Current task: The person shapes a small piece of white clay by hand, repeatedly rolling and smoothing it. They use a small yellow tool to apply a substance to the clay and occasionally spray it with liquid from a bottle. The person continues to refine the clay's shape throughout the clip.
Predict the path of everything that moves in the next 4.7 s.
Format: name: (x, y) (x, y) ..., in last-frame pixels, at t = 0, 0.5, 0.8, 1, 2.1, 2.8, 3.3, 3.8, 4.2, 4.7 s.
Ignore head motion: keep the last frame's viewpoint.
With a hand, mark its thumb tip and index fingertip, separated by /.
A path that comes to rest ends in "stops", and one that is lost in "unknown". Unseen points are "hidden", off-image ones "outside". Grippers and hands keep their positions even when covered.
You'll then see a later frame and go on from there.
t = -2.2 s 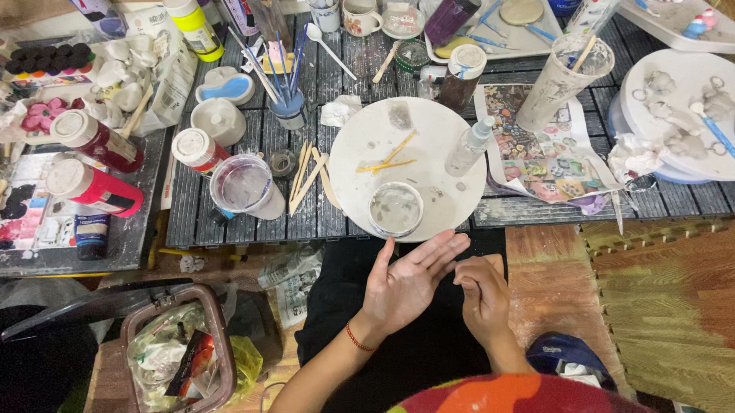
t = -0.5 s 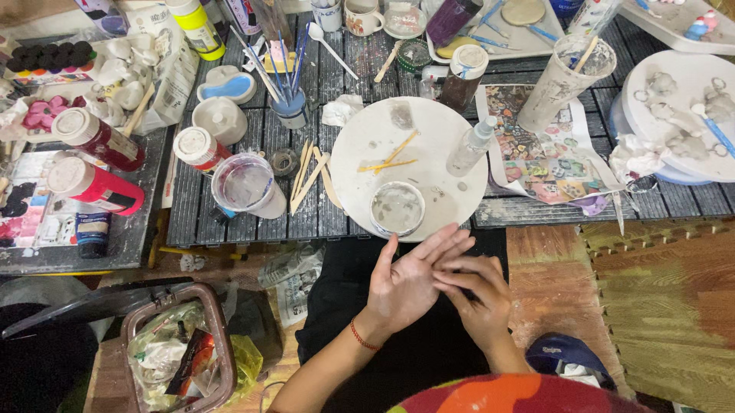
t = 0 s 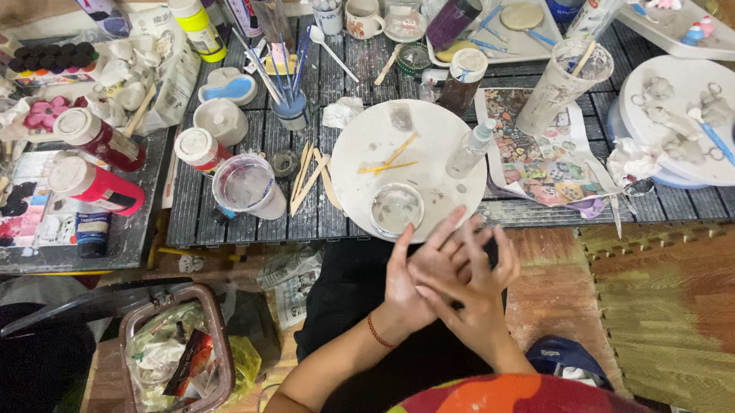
clear spray bottle: (470, 150) (470, 150) (470, 150) (470, 150) (470, 150) (470, 150) (494, 227) (445, 296) (432, 299) (435, 297)
tiny clay ball: hidden hidden hidden hidden (416, 277) (401, 262) (388, 259) stops
left hand: (406, 223)/(466, 209) (406, 220)/(465, 204) (385, 218)/(450, 196) (380, 219)/(450, 198) (386, 223)/(444, 200) (389, 216)/(418, 191) (373, 209)/(403, 182) (365, 209)/(403, 180) stops
right hand: (421, 290)/(420, 272) (422, 280)/(498, 233) (414, 283)/(480, 221) (427, 270)/(496, 216) (424, 270)/(494, 217) (460, 169)/(509, 137) (520, 225)/(521, 167) (434, 317)/(429, 269) (425, 315)/(417, 268) (427, 311)/(422, 266)

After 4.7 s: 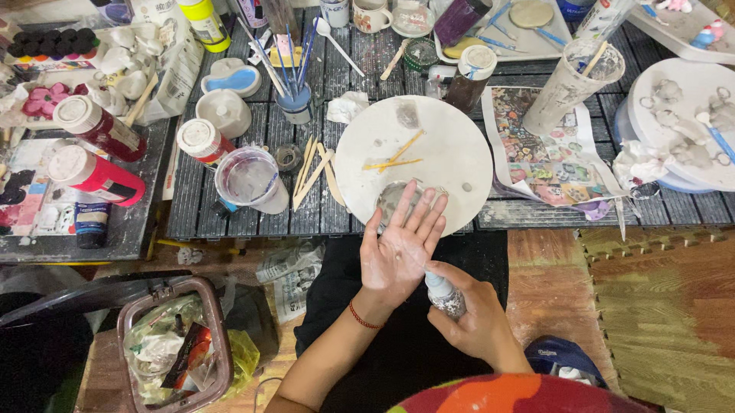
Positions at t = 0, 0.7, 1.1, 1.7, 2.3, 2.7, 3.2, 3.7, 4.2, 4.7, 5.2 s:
clear spray bottle: (444, 295) (447, 295) (441, 294) (468, 270) (480, 147) (479, 153) stops
tiny clay ball: (399, 256) (398, 256) (398, 256) (398, 256) (395, 257) (400, 258) hidden hidden hidden (421, 271) (422, 284)
left hand: (377, 206)/(416, 179) (377, 206)/(415, 180) (377, 206)/(417, 180) (378, 206)/(418, 179) (376, 206)/(415, 182) (378, 207)/(421, 180) (383, 212)/(429, 187) (391, 217)/(442, 193) (386, 218)/(435, 194) (388, 219)/(437, 197) (393, 228)/(445, 205)
right hand: (434, 309)/(431, 264) (434, 308)/(440, 264) (432, 310)/(427, 263) (447, 278)/(477, 242) (452, 149)/(496, 110) (422, 295)/(418, 258) (435, 333)/(442, 273) (431, 330)/(448, 265) (447, 332)/(452, 275) (461, 302)/(459, 268) (430, 290)/(452, 264)

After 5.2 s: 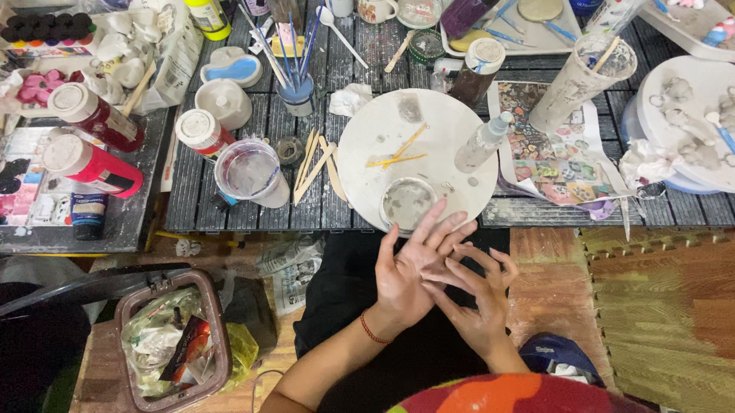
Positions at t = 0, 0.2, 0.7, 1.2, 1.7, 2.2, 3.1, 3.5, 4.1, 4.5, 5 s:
yellow sculpting tool: (395, 159) (395, 159) (395, 159) (395, 159) (395, 159) (395, 159) (407, 139) (414, 205) (305, 174) (236, 155) (415, 221)
small white clay piece: (472, 181) (472, 181) (472, 181) (470, 200) (467, 219) (442, 245) (378, 239) (373, 236) (245, 222) (233, 221) (318, 267)
tiny clay ball: (421, 281) (430, 283) (475, 260) (475, 266) (490, 233) (454, 191) hidden hidden hidden hidden hidden
left hand: (392, 224)/(445, 201) (400, 231)/(457, 211) (419, 247)/(439, 225) (474, 214)/(468, 192) (467, 222)/(468, 201) (443, 255)/(441, 238) (391, 245)/(383, 231) (386, 243)/(381, 226) (254, 222)/(244, 216) (246, 223)/(234, 213) (340, 269)/(329, 252)
right hand: (429, 287)/(451, 262) (437, 291)/(456, 264) (491, 265)/(508, 236) (498, 268)/(509, 239) (491, 241)/(517, 224) (460, 202)/(457, 191) (421, 168)/(429, 157) (438, 202)/(428, 198) (248, 179)/(252, 176) (232, 150)/(234, 148) (411, 217)/(427, 200)

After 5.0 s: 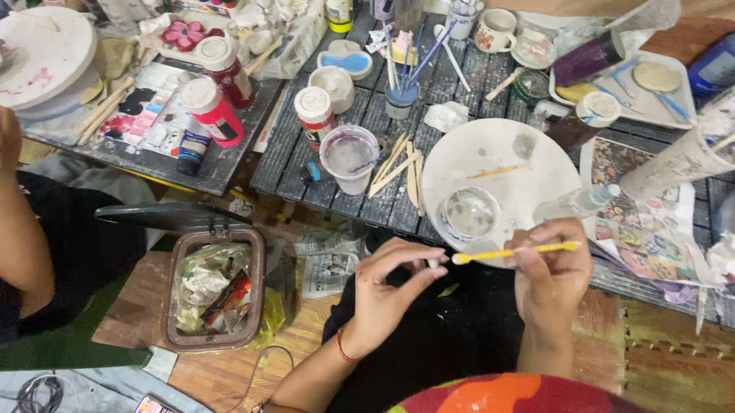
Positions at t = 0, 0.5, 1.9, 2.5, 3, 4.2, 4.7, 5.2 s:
yellow sculpting tool: (516, 251) (546, 298) (544, 295) (561, 307) (541, 322) (566, 302) (548, 321) (548, 322)
small white clay piece: (433, 263) (472, 298) (481, 318) (488, 319) (486, 322) (484, 309) (487, 311) (493, 313)
left hand: (440, 272)/(439, 253) (477, 308)/(481, 289) (484, 329)/(488, 310) (491, 334)/(493, 314) (489, 329)/(489, 311) (489, 324)/(489, 301) (486, 321)/(493, 302) (494, 325)/(500, 304)
right hand: (522, 246)/(543, 234) (572, 290)/(554, 290) (562, 284)/(547, 291) (576, 299)/(565, 301) (550, 309)/(545, 308) (589, 298)/(576, 300) (567, 322)/(560, 314) (563, 314)/(561, 316)

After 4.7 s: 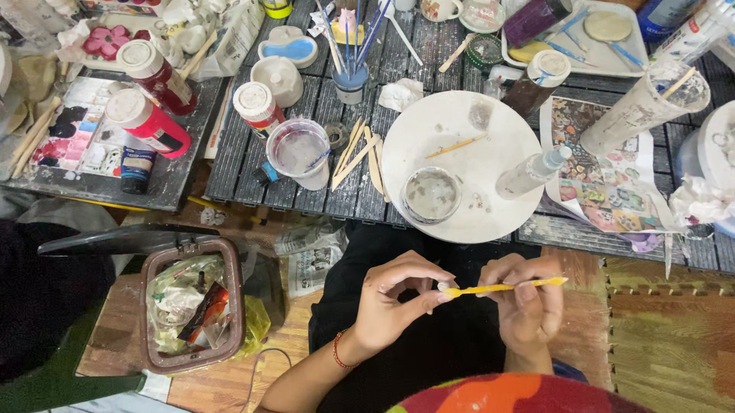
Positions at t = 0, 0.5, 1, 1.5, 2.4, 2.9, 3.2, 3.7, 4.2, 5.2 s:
yellow sculpting tool: (505, 287) (506, 288) (504, 283) (496, 297) (516, 300) (517, 233) (445, 203) (432, 190) (413, 172) (413, 172)
small white clay piece: (443, 287) (448, 289) (448, 289) (448, 290) (443, 276) (429, 231) (425, 227) (423, 228) (425, 232) (401, 198)
left hand: (444, 297)/(448, 278) (451, 300)/(454, 279) (451, 298)/(456, 281) (451, 297)/(454, 281) (442, 287)/(444, 261) (426, 237)/(438, 226) (425, 233)/(434, 223) (423, 233)/(432, 222) (423, 233)/(434, 235) (399, 195)/(409, 193)
right hand: (523, 285)/(517, 278) (518, 278)/(518, 279) (514, 273)/(520, 274) (499, 293)/(512, 289) (520, 303)/(536, 297) (515, 233)/(525, 232) (458, 212)/(466, 197) (453, 217)/(462, 196) (442, 180)/(461, 175) (497, 177)/(503, 172)

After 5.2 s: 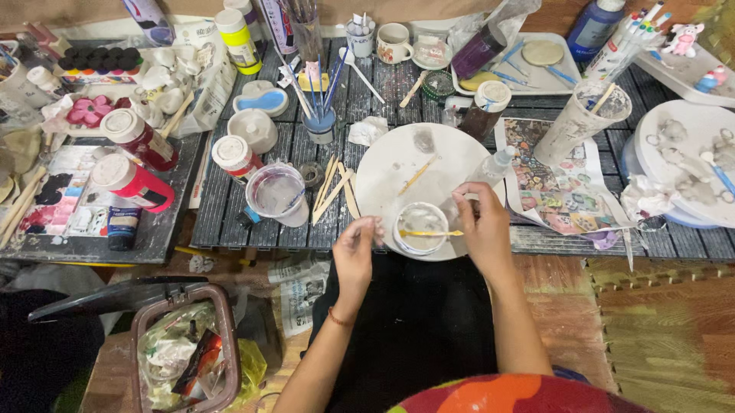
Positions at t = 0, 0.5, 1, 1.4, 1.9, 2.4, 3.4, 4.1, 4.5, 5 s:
yellow sculpting tool: (431, 233) (453, 233) (465, 231) (489, 166) stops
small white clay piece: (374, 225) (407, 243) (404, 237) (402, 240) (404, 247) (416, 252) (420, 263) (433, 275) (435, 284) (430, 275)
small clay-stained white cup: (421, 228) (448, 228) (462, 225) (478, 179) stops
left hand: (372, 223)/(381, 219) (404, 246)/(412, 242) (402, 245)/(403, 235) (401, 250)/(401, 235) (399, 245)/(406, 242) (417, 261)/(420, 249) (414, 264)/(425, 257) (426, 279)/(442, 270) (429, 278)/(442, 281) (422, 275)/(439, 276)
right hand: (456, 196)/(462, 191) (453, 223)/(461, 213) (466, 219)/(466, 208) (410, 224)/(409, 211) (427, 230)/(424, 225) (427, 252)/(423, 248) (423, 273)/(419, 248) (431, 283)/(430, 255) (450, 272)/(435, 252) (431, 282)/(433, 260)

